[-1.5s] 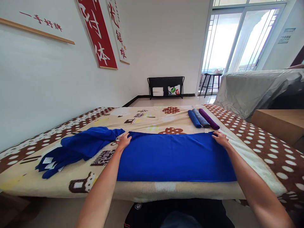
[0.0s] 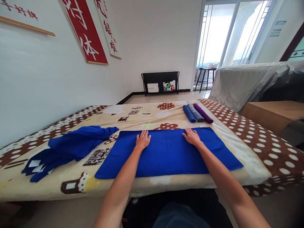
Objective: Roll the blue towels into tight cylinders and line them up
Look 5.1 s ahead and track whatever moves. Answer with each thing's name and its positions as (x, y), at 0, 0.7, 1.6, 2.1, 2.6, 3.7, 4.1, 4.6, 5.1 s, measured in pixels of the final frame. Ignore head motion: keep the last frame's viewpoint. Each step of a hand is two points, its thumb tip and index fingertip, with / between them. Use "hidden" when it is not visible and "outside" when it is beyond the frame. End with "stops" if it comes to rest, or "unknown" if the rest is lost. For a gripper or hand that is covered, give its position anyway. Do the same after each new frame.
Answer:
left hand: (151, 138)/(149, 133) (131, 139)/(128, 135) (149, 138)/(148, 133) (130, 137)/(126, 133) (160, 141)/(161, 134) (114, 165)/(114, 157) (113, 166)/(113, 157) (142, 158)/(145, 148) (173, 164)/(170, 153)
right hand: (183, 136)/(185, 131) (200, 135)/(202, 130) (183, 137)/(183, 131) (203, 134)/(205, 129) (169, 147)/(168, 140) (221, 154)/(221, 146) (221, 154)/(221, 145) (196, 156)/(194, 146) (180, 165)/(178, 154)

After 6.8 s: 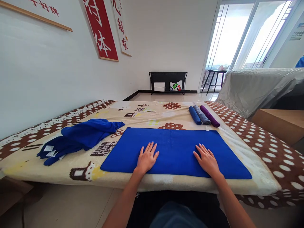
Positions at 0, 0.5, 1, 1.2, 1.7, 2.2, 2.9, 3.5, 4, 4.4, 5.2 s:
left hand: (158, 153)/(157, 145) (162, 147)/(161, 139) (164, 137)/(163, 131) (151, 135)/(150, 130) (176, 138)/(174, 132) (148, 135)/(146, 129) (161, 136)/(159, 130) (145, 137)/(143, 131) (167, 146)/(166, 138) (145, 157)/(145, 148) (166, 151)/(169, 144)
right hand: (195, 153)/(196, 146) (188, 147)/(188, 140) (186, 138)/(187, 133) (201, 136)/(203, 132) (176, 138)/(176, 133) (200, 137)/(201, 131) (188, 135)/(190, 130) (206, 139)/(208, 133) (185, 145)/(185, 138) (210, 158)/(210, 149) (188, 180)/(182, 168)

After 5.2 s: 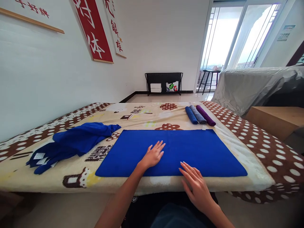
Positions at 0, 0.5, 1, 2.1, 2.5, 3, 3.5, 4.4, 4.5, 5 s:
blue towel: (169, 152) (169, 152) hidden (174, 147) (182, 126) (180, 124) (178, 120) (173, 122) stops
left hand: (163, 153)/(166, 145) (170, 133)/(168, 130) unknown
right hand: (185, 181)/(178, 168) (172, 200)/(162, 195) (181, 182)/(177, 176) (193, 161)/(192, 171) (233, 97)/(233, 104) (234, 81)/(229, 88) (223, 86)/(223, 85) (216, 89)/(216, 86) (216, 88)/(215, 86) (215, 88)/(217, 89)

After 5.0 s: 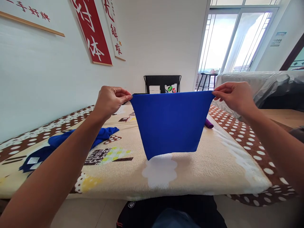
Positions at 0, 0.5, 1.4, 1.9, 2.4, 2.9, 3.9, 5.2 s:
blue towel: (172, 124) (174, 122) (169, 119) (168, 151) (169, 155) stops
left hand: (134, 97)/(132, 97) (128, 95)/(124, 94) (136, 117)/(136, 117) (137, 174)/(137, 178) (159, 160)/(164, 157) (167, 171)/(166, 159) (168, 151)/(167, 143) (157, 137)/(155, 131)
right hand: (212, 92)/(213, 93) (227, 90)/(225, 91) (202, 115)/(204, 116) (202, 173)/(205, 175) (181, 155)/(177, 154) (177, 169)/(175, 159) (169, 150)/(169, 142) (179, 135)/(181, 131)

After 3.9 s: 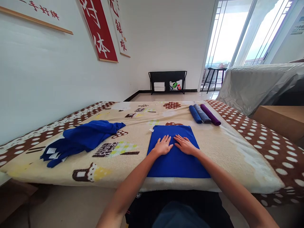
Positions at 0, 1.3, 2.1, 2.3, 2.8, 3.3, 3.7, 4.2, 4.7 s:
left hand: (173, 147)/(172, 139) (163, 132)/(160, 127) (163, 132)/(160, 127) (162, 132)/(159, 127) (172, 133)/(170, 129) (164, 133)/(161, 128) (173, 135)/(171, 130) (165, 134)/(162, 129) (171, 136)/(169, 130)
right hand: (174, 146)/(174, 138) (185, 131)/(187, 127) (184, 132)/(186, 127) (185, 132)/(187, 127) (171, 134)/(173, 129) (178, 133)/(180, 128) (174, 134)/(175, 129) (185, 133)/(187, 127) (177, 136)/(179, 130)

